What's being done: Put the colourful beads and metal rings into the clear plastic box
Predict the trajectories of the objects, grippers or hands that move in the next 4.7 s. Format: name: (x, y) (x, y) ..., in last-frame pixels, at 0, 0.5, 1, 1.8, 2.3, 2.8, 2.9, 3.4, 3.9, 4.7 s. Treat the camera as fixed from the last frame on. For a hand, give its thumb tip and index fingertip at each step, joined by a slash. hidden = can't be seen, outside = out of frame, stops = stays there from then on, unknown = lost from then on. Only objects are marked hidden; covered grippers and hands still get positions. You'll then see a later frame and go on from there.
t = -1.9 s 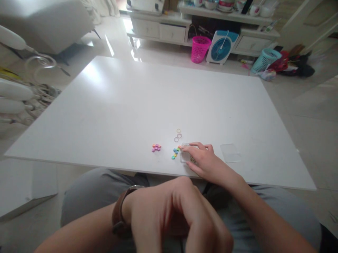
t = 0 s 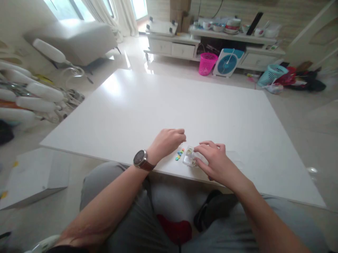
purplish metal ring: (180, 143) (180, 143) (180, 143) hidden hidden hidden hidden (174, 152) (174, 154) hidden
left hand: (184, 139)/(182, 143) (190, 148)/(186, 152) (180, 137)/(182, 138) (178, 138)/(183, 134) (175, 146)/(182, 142) (174, 148)/(182, 144) (173, 149)/(182, 144) (173, 149)/(181, 143) (172, 147)/(181, 142) (173, 151)/(181, 143)
right hand: (197, 157)/(193, 154) (202, 158)/(198, 152) (203, 156)/(199, 151) (205, 156)/(202, 152) (203, 157)/(201, 153) stops

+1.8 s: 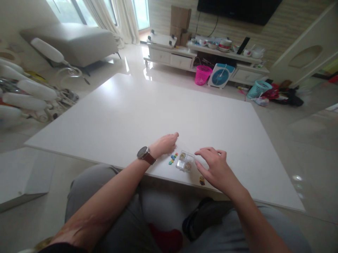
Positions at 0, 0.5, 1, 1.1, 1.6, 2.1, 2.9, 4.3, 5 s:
left hand: (172, 143)/(177, 139) (169, 151)/(176, 147) (167, 153)/(176, 149) (167, 153)/(176, 149) (167, 153)/(175, 148) (166, 152)/(175, 147) (167, 155)/(175, 148) (171, 148)/(177, 148) (182, 150)/(188, 147)

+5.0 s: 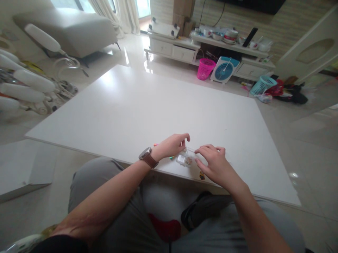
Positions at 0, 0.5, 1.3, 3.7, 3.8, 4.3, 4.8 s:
left hand: (183, 146)/(189, 142) (176, 138)/(173, 138) (167, 141)/(167, 143) (179, 155)/(182, 143) (178, 149)/(179, 142) (175, 143)/(174, 146) (176, 147)/(175, 149)
right hand: (197, 159)/(194, 156) (190, 164)/(183, 154) (196, 163)/(191, 155) unknown

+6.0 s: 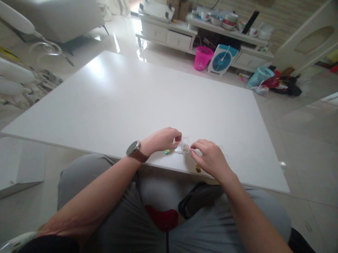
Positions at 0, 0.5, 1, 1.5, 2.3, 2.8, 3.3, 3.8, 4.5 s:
blue and orange bead piece: (170, 147) (170, 147) (170, 147) (170, 147) (170, 147) (170, 147) (179, 146) (179, 149) hidden
left hand: (176, 143)/(177, 144) (180, 146)/(178, 150) (173, 138)/(173, 141) (174, 137)/(174, 140) (171, 137)/(173, 140) (166, 143)/(170, 146) (178, 144)/(178, 144) (176, 145)/(178, 146) (171, 138)/(173, 141)
right hand: (191, 150)/(192, 152) (189, 151)/(189, 153) (184, 157)/(178, 151) (185, 155)/(179, 148) (187, 156)/(179, 147) (187, 155)/(180, 147) (190, 154)/(185, 148) (186, 156)/(179, 148) (186, 157)/(180, 150)

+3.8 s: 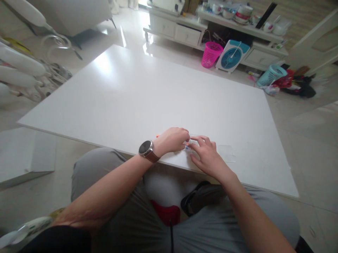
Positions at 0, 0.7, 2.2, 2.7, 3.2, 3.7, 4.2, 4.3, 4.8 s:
multicoloured bead piece: (177, 147) (177, 147) (177, 147) (177, 147) (177, 147) (178, 146) (189, 144) stops
left hand: (184, 143)/(185, 144) (179, 136)/(180, 139) (178, 137)/(182, 138) (178, 138)/(182, 139) (177, 138)/(180, 140) (178, 141)/(178, 144) (185, 144)/(187, 146) (185, 145)/(187, 147) (185, 143)/(186, 144)

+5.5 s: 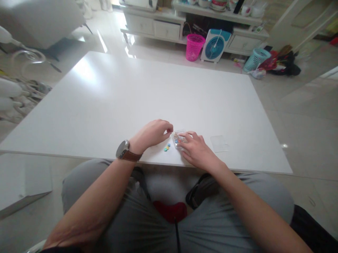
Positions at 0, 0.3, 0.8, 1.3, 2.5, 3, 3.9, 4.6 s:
green yellow and blue bead piece: (167, 148) (167, 148) (167, 148) (167, 148) hidden hidden (179, 143) (181, 143)
left hand: (170, 133)/(171, 135) (168, 135)/(169, 137) (167, 142)/(169, 143) (168, 141)/(169, 143) (168, 148)/(168, 146) (163, 144)/(167, 146) (178, 142)/(181, 143) (180, 142)/(183, 143)
right hand: (184, 150)/(178, 146) (185, 150)/(178, 144) (186, 149)/(180, 144) (187, 148)/(182, 144) (184, 150)/(177, 145) (184, 150)/(179, 146) (187, 146)/(184, 143) (188, 145)/(185, 143)

